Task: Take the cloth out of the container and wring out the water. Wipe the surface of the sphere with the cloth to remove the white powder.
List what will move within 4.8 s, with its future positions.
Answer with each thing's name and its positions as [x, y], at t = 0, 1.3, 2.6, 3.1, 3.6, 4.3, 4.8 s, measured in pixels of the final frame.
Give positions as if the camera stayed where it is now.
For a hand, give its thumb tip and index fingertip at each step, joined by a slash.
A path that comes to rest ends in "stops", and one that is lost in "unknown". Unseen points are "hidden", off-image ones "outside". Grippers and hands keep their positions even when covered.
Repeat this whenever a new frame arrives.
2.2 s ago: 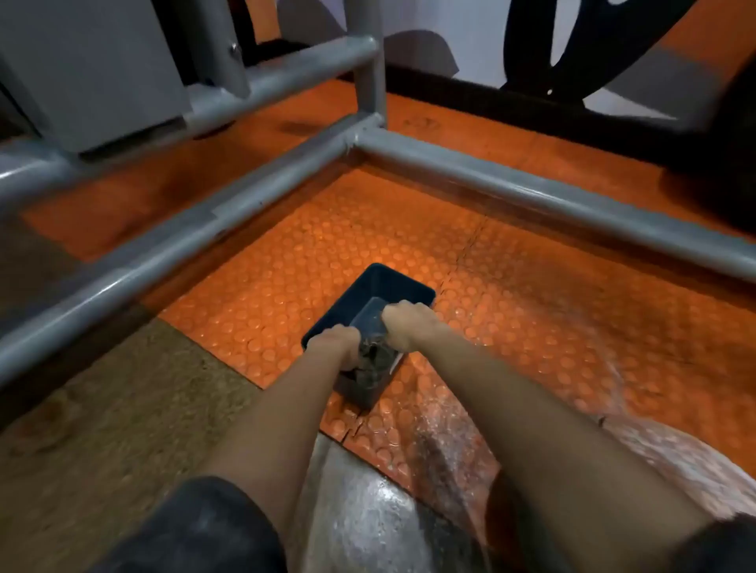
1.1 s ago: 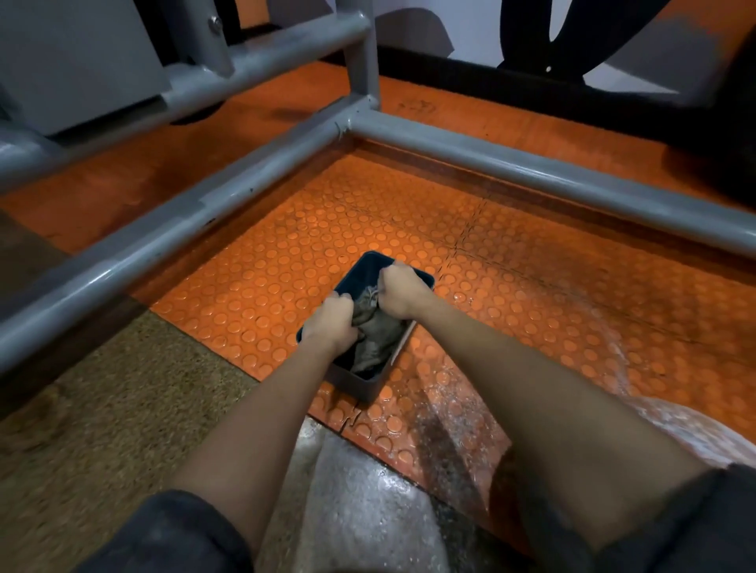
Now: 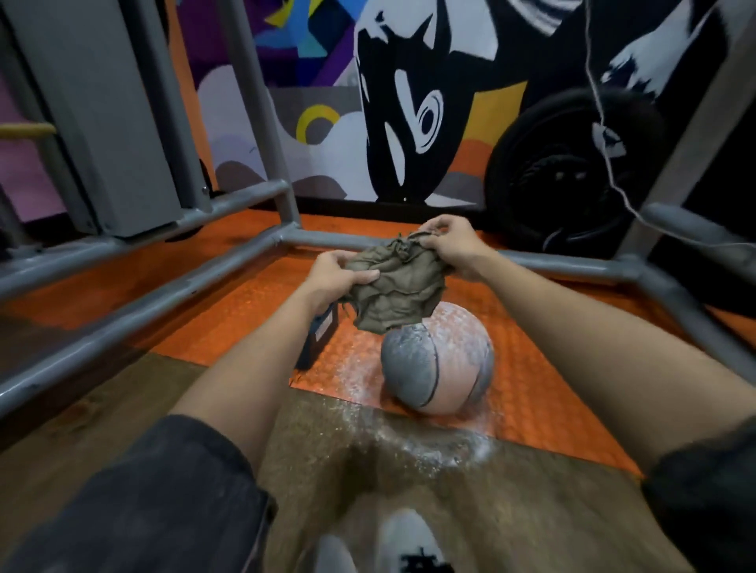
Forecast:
olive-green cloth: [397, 284] [469, 347] [451, 344] [470, 346] [500, 340] [483, 346] [509, 356]
left hand: [377, 279]/[370, 267] [455, 345]/[461, 341] [442, 364]/[434, 313] [442, 362]/[431, 313] [441, 361]/[428, 313] stops
right hand: [418, 242]/[419, 235] [457, 378]/[479, 348] [452, 365]/[445, 341] [480, 357]/[471, 339] [504, 344]/[503, 325] [490, 353]/[487, 330] [517, 361]/[523, 340]

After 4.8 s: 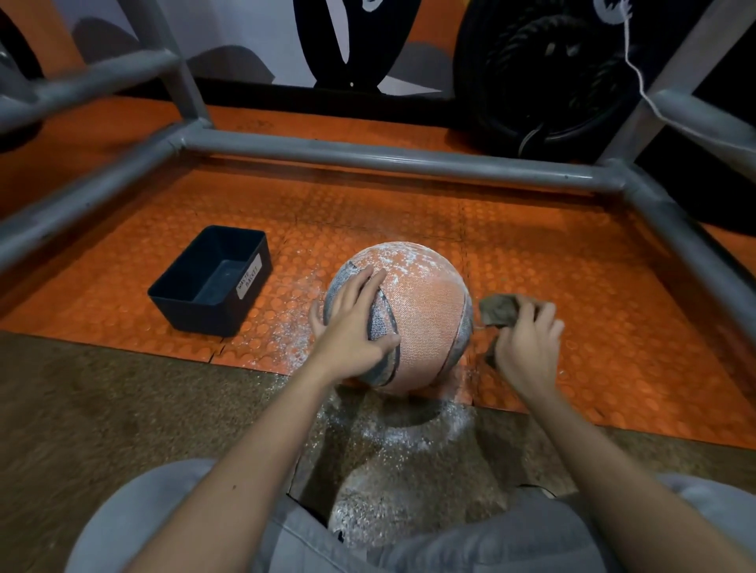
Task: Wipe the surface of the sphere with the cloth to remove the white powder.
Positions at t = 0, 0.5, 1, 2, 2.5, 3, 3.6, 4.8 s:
olive-green cloth: [499, 317] [487, 275] [425, 306] [440, 303] [477, 316] [462, 289] [472, 316] [472, 290]
orange and grey ball: [398, 318] [397, 316] [394, 314] [394, 313] [395, 312] [397, 312] [392, 308] [391, 303]
left hand: [404, 333]/[384, 263] [405, 328]/[383, 263] [401, 323]/[377, 261] [402, 341]/[389, 269] [402, 341]/[389, 272] [401, 339]/[392, 271] [381, 329]/[372, 267] [398, 324]/[382, 263]
right hand: [511, 324]/[517, 293] [499, 291]/[500, 251] [446, 332]/[431, 292] [455, 319]/[444, 283] [486, 320]/[484, 291] [477, 298]/[472, 269] [482, 315]/[481, 287] [484, 301]/[483, 270]

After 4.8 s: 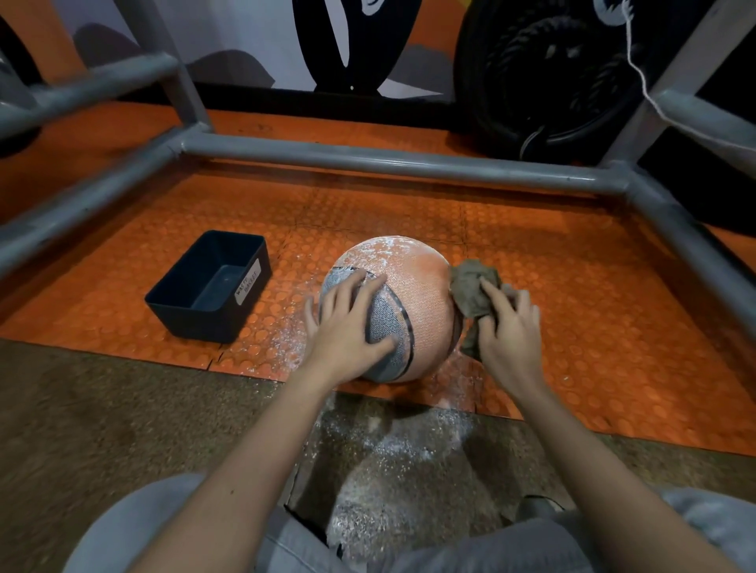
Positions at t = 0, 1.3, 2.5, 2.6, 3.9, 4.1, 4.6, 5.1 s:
olive-green cloth: [475, 295] [439, 289] [450, 303] [485, 333] [474, 316] [430, 312] [458, 324] [472, 337]
orange and grey ball: [392, 310] [398, 314] [401, 315] [403, 314] [385, 319] stops
left hand: [399, 331]/[383, 269] [414, 342]/[405, 284] [414, 344]/[408, 290] [415, 346]/[410, 292] [382, 299]/[368, 275] [385, 309]/[395, 278] [403, 330]/[397, 281] [394, 367]/[397, 277]
right hand: [487, 307]/[485, 275] [459, 317]/[446, 280] [467, 324]/[456, 288] [494, 333]/[493, 311] [490, 322]/[482, 297] [452, 330]/[433, 297] [469, 333]/[462, 305] [479, 331]/[478, 304]

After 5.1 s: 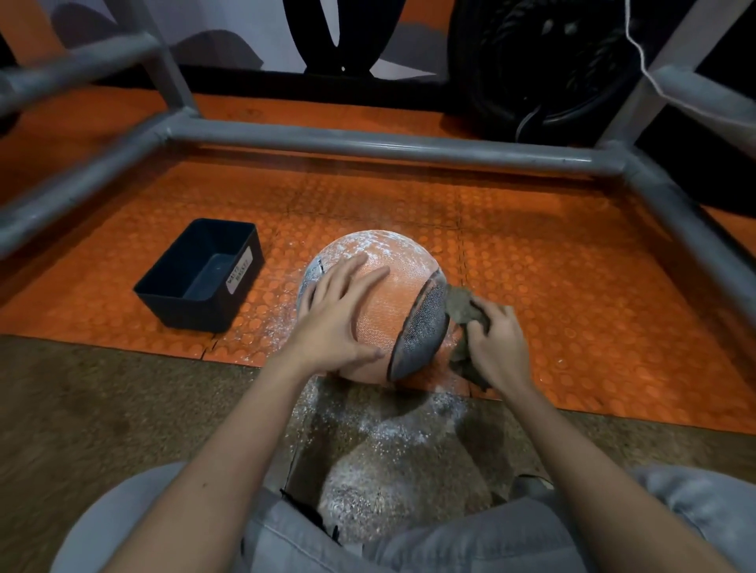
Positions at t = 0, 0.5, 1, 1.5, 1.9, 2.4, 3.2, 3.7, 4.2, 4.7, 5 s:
olive-green cloth: [465, 321] [458, 298] [433, 296] [425, 306] [406, 295] [426, 294] [398, 301] [411, 305] [438, 298] [401, 292] [458, 313]
orange and grey ball: [374, 307] [372, 306] [373, 305] [376, 299] [375, 297] [374, 292] stops
left hand: [387, 353]/[388, 262] [388, 347]/[379, 258] [393, 346]/[378, 256] [399, 326]/[364, 249] [399, 339]/[363, 244] [390, 336]/[360, 245] [389, 333]/[361, 246] [391, 334]/[360, 244] [392, 335]/[361, 245] [387, 313]/[364, 251] [385, 315]/[361, 248]
right hand: [473, 316]/[472, 289] [469, 309]/[468, 277] [444, 310]/[438, 273] [437, 333]/[426, 297] [424, 319]/[404, 285] [444, 319]/[430, 294] [413, 327]/[395, 301] [429, 327]/[411, 311] [451, 311]/[437, 290] [413, 323]/[398, 298] [468, 309]/[462, 286]

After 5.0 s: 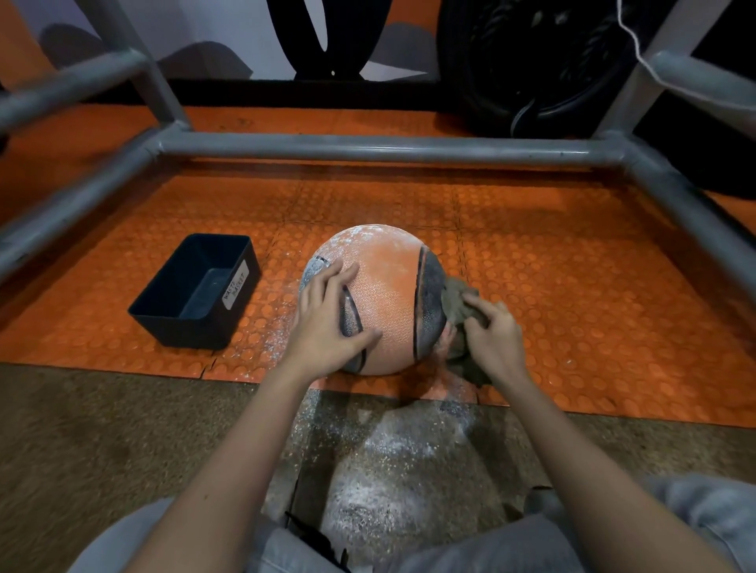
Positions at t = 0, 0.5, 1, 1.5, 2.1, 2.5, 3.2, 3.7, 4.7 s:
olive-green cloth: [461, 319] [421, 337] [436, 325] [427, 322] [452, 341] [412, 316] [450, 338] [450, 341] [466, 330]
orange and grey ball: [374, 300] [378, 306] [378, 309] [369, 334] [368, 325] [369, 321] stops
left hand: [384, 326]/[356, 259] [360, 280]/[353, 248] [378, 293]/[372, 267] [371, 295]/[370, 274] [391, 338]/[382, 271] [400, 357]/[385, 271] [409, 347]/[389, 270] [407, 363]/[388, 265] [400, 358]/[378, 264]
right hand: [471, 315]/[463, 291] [432, 352]/[416, 337] [440, 320]/[437, 286] [436, 343]/[425, 308] [461, 334]/[456, 308] [428, 340]/[416, 306] [455, 328]/[449, 303] [456, 328]/[452, 300] [479, 325]/[479, 295]

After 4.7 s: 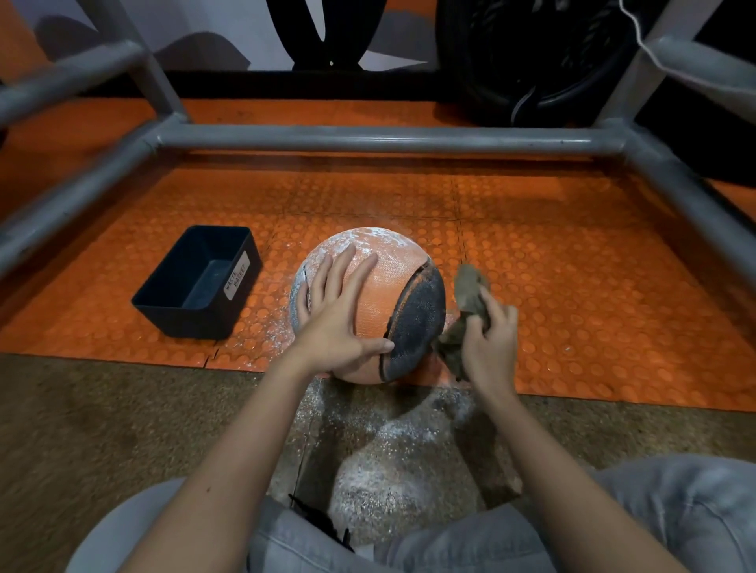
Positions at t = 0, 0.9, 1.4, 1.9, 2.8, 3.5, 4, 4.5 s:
olive-green cloth: [465, 317] [459, 286] [437, 305] [453, 320] [417, 297] [467, 325] [398, 338] [364, 318]
orange and grey ball: [367, 305] [368, 305] [367, 306] [370, 306] [372, 293] [374, 296] [371, 290] [380, 289]
left hand: [400, 344]/[378, 251] [400, 349]/[383, 254] [403, 349]/[385, 254] [398, 349]/[388, 256] [392, 314]/[370, 243] [400, 322]/[376, 251] [391, 294]/[381, 287] [326, 259]/[327, 257]
right hand: [477, 312]/[478, 283] [462, 301]/[460, 263] [447, 317]/[441, 288] [461, 325]/[458, 303] [422, 320]/[420, 286] [481, 311]/[479, 284] [439, 313]/[413, 277] [420, 299]/[414, 268]

